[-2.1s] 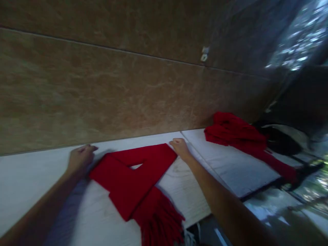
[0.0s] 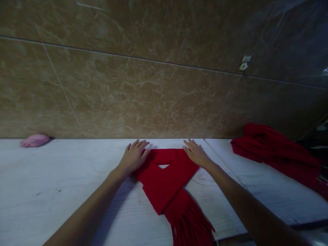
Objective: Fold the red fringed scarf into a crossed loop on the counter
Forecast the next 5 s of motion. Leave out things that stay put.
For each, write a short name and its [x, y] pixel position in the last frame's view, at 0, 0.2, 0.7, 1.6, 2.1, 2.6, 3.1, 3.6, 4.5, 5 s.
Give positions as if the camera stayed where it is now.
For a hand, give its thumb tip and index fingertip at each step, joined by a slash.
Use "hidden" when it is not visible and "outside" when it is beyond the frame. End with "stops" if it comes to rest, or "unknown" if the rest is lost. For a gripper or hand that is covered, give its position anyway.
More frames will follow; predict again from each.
left hand: [148, 149]/[149, 144] [151, 155]/[150, 146] [131, 143]/[132, 147] [132, 144]/[127, 150] [135, 147]/[130, 153] [135, 148]/[130, 153] [131, 148]/[128, 154] [132, 147]/[128, 154] [145, 149]/[138, 156] [138, 146]/[135, 151]
right hand: [183, 147]/[182, 141] [182, 150]/[182, 144] [194, 143]/[191, 142] [195, 142]/[192, 145] [192, 147]/[193, 152] [189, 148]/[192, 154] [191, 145]/[194, 154] [191, 145]/[194, 154] [187, 149]/[189, 154] [193, 145]/[193, 149]

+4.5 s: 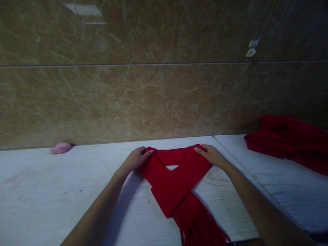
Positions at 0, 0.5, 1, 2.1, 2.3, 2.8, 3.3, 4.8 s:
left hand: [152, 151]/[146, 157] [146, 148]/[143, 153] [142, 148]/[142, 154] [143, 148]/[142, 154] [144, 150]/[142, 153] [143, 148]/[142, 154] [149, 148]/[145, 156] [160, 153]/[158, 145]
right hand: [194, 148]/[197, 154] [201, 143]/[200, 148] [210, 139]/[216, 149] [202, 144]/[211, 153] [202, 144]/[208, 152] [199, 143]/[201, 152] [194, 146]/[199, 155] [190, 150]/[189, 143]

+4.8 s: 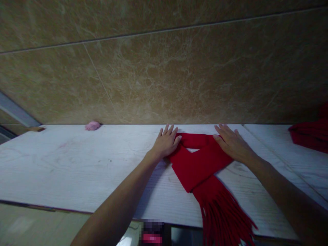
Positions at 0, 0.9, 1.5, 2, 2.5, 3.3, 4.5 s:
left hand: [180, 137]/[177, 129] [179, 137]/[176, 130] [180, 140]/[177, 132] [165, 127]/[165, 128] [157, 129]/[153, 134] [159, 130]/[154, 134] [168, 133]/[165, 136]
right hand: [213, 137]/[212, 129] [212, 138]/[211, 130] [213, 139]/[211, 131] [234, 127]/[228, 130] [237, 129]/[247, 140] [234, 130]/[244, 141] [222, 138]/[223, 140]

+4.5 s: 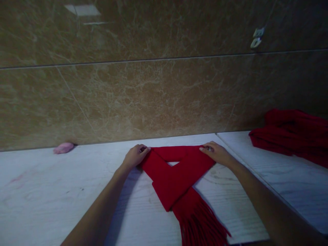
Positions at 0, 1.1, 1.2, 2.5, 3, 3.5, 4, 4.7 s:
red fringed scarf: [176, 182] [176, 180] [176, 179] [177, 175] [178, 175] [177, 180] stops
left hand: [150, 148]/[148, 151] [147, 151]/[144, 149] [146, 151]/[144, 148] [150, 158]/[151, 155] [152, 154]/[152, 152] [150, 151]/[147, 152] [163, 157]/[162, 148] [157, 150]/[156, 144]
right hand: [199, 149]/[201, 150] [206, 147]/[205, 145] [206, 147]/[206, 144] [202, 154]/[200, 151] [201, 154]/[199, 149] [201, 148]/[200, 146] [189, 153]/[188, 146] [199, 142]/[193, 139]

